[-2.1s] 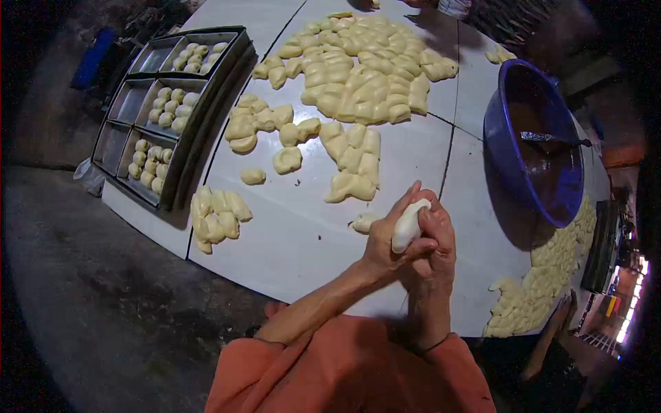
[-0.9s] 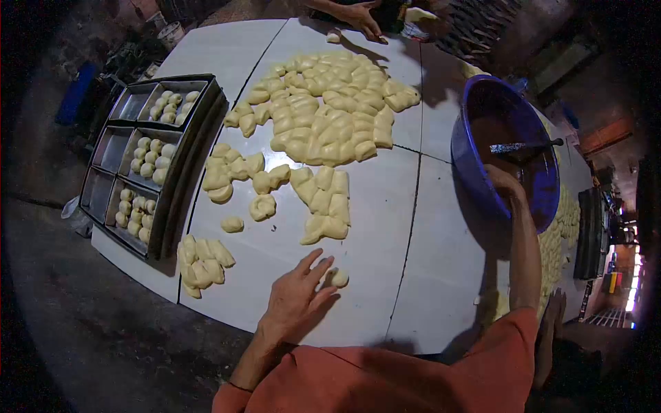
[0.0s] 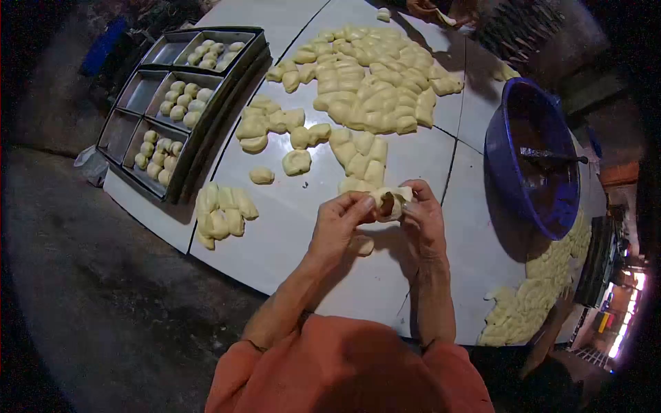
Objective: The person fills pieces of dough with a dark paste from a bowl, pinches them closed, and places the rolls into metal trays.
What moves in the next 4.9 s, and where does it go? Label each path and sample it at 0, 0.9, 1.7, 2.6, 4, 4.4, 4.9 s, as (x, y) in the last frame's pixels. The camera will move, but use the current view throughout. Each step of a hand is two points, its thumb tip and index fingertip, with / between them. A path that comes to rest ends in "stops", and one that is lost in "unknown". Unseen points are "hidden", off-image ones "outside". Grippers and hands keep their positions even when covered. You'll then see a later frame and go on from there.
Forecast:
pale dough piece: (389, 203) (374, 211) (367, 230) stops
pale dough piece: (367, 192) (367, 192) (367, 192) (392, 215) (412, 226) (485, 204) hidden
left hand: (368, 199)/(376, 201) (375, 214)/(375, 201) (364, 216)/(369, 214) (348, 205)/(348, 190) (429, 249)/(417, 191) (427, 250)/(421, 204) (344, 229)/(344, 219)
right hand: (405, 202)/(401, 185) (376, 225)/(375, 204) (367, 234)/(373, 216) (405, 220)/(402, 212) (409, 227)/(411, 211) (501, 198)/(503, 189) (505, 164)/(504, 159)

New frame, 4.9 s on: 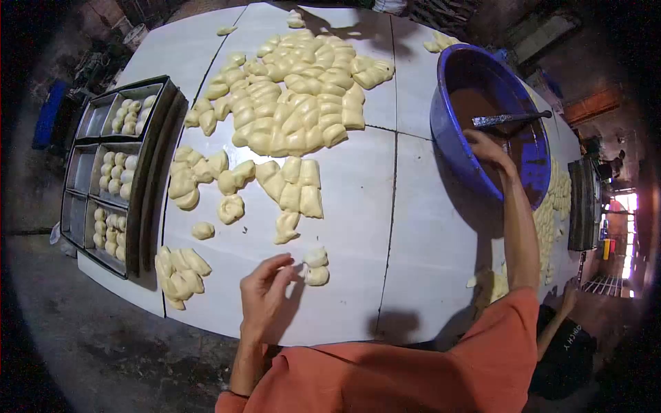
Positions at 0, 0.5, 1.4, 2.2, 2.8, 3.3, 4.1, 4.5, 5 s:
pale dough piece: hidden hidden (306, 244) (310, 262) (315, 264) (317, 269) (318, 247) (309, 251) (309, 253)
left hand: (289, 269)/(287, 257) (293, 272)/(292, 257) (290, 244)/(301, 234) (302, 244)/(312, 236) (308, 257)/(316, 247) (316, 259)/(321, 252) (290, 279)/(283, 262) (314, 288)/(302, 262) (313, 285)/(295, 261)
right hand: (458, 142)/(456, 137) (463, 142)/(458, 141) (307, 265)/(311, 229) (313, 254)/(311, 245) (314, 263)/(321, 244) (321, 244)/(327, 253) (327, 248)/(326, 237) (322, 254)/(317, 246) (317, 262)/(316, 242)

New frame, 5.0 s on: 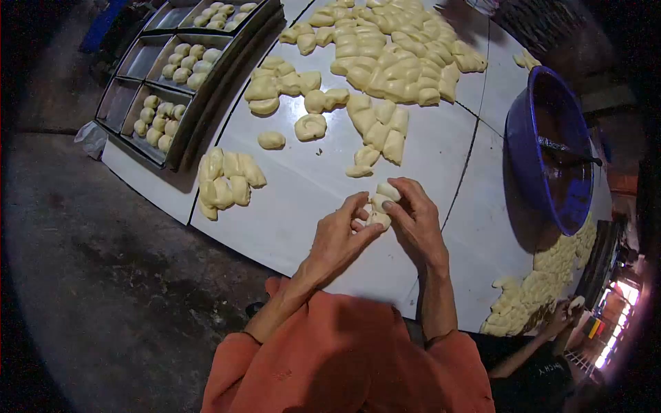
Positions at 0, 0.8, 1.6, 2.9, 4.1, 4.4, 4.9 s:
small filled dough roll: (379, 220) (379, 219) (375, 219) (103, 110) (111, 112) stops
pale dough piece: (381, 203) (383, 203) (382, 206) (107, 101) (116, 101) stops
pale dough piece: (388, 191) (388, 190) (389, 194) (108, 91) (121, 91) stops
pale dough piece: (393, 147) (393, 147) (393, 147) (393, 147) (393, 147) (395, 145) (472, 221)
left hand: (379, 226)/(365, 197) (377, 220)/(359, 188) (380, 224)/(375, 192) (103, 111)/(102, 100) (111, 139)/(111, 127) (280, 148)/(282, 125) (381, 160)/(396, 132)
right hand: (390, 204)/(392, 184) (401, 196)/(395, 186) (394, 202)/(389, 192) (105, 91)/(113, 88) (387, 151)/(402, 143) (387, 149)/(399, 148) (473, 231)/(476, 223)

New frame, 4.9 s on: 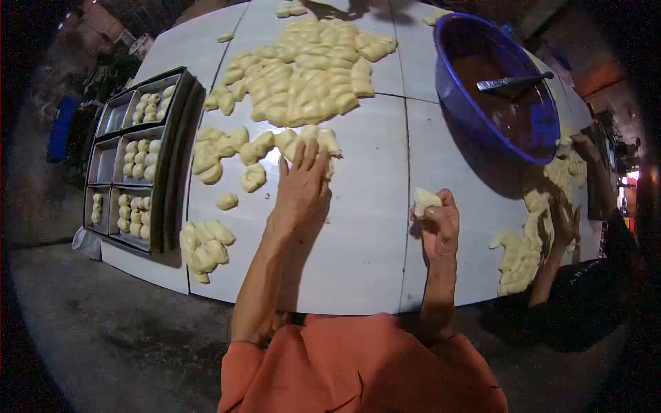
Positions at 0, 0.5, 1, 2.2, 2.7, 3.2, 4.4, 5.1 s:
pale dough piece: (426, 200) (389, 205) (396, 204) (481, 101) (380, 172) (324, 193) (335, 219) (333, 219)
left hand: (320, 181)/(324, 151) (388, 212)/(383, 205) (415, 218)/(396, 168) (375, 210)/(374, 198) (364, 181)/(387, 179) (321, 201)/(326, 192) (341, 220)/(343, 213) (335, 232)/(331, 214)
right hand: (428, 209)/(430, 200) (387, 214)/(387, 191) (403, 205)/(403, 186) (475, 92)/(471, 96) (397, 151)/(391, 143) (332, 206)/(332, 195) (339, 200)/(347, 210) (344, 181)/(347, 172)

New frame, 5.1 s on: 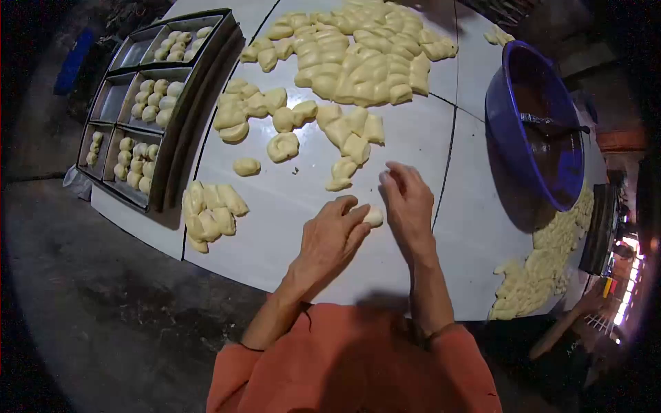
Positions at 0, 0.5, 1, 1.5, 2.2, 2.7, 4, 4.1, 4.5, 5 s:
pale dough piece: (373, 217) (364, 231) stops
pale dough piece: (374, 128) (385, 138) (422, 200) (431, 205) (526, 129) (537, 142) (381, 195) (381, 199) (378, 186) (378, 194)
left hand: (366, 229)/(365, 209) (371, 160)/(368, 126) (425, 215)/(418, 190) (447, 222)/(429, 163) (414, 210)/(414, 186) (420, 207)/(422, 193) (375, 177)/(379, 175) (374, 178)/(382, 180) (376, 191)/(379, 180) (371, 186)/(374, 177)
right hand: (387, 177)/(390, 168) (387, 144)/(390, 143) (435, 198)/(442, 187) (428, 211)/(437, 185) (523, 128)/(522, 125) (539, 125)/(536, 129) (390, 182)/(378, 186) (388, 186)/(376, 190) (377, 203)/(376, 189) (370, 201)/(383, 176)

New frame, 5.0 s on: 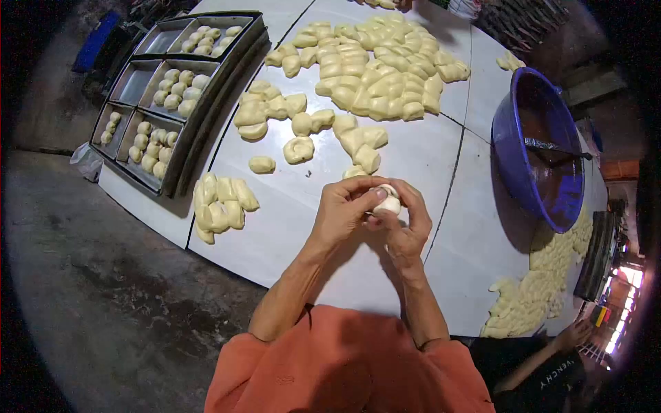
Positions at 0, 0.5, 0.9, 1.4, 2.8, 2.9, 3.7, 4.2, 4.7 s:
pale dough piece: (386, 201) (385, 210) (414, 190) (377, 211) (375, 234) (375, 234) (375, 234) (375, 234) hidden
pale dough piece: (375, 137) (375, 137) (375, 137) (375, 137) (444, 180) (432, 189) (493, 195) (515, 151) (536, 167)
left hand: (380, 192)/(384, 185) (381, 203)/(383, 201) (375, 212)/(361, 196) (381, 247)/(372, 189) (423, 198)/(410, 157) (426, 205)/(419, 177) (482, 247)/(474, 165) (403, 211)/(401, 189) (440, 212)/(441, 195)
right hand: (379, 205)/(393, 183) (387, 202)/(391, 199) (419, 196)/(425, 180) (393, 209)/(391, 200) (450, 183)/(452, 162) (435, 193)/(438, 176) (526, 195)/(514, 177) (509, 156)/(508, 152) (554, 148)/(547, 145)

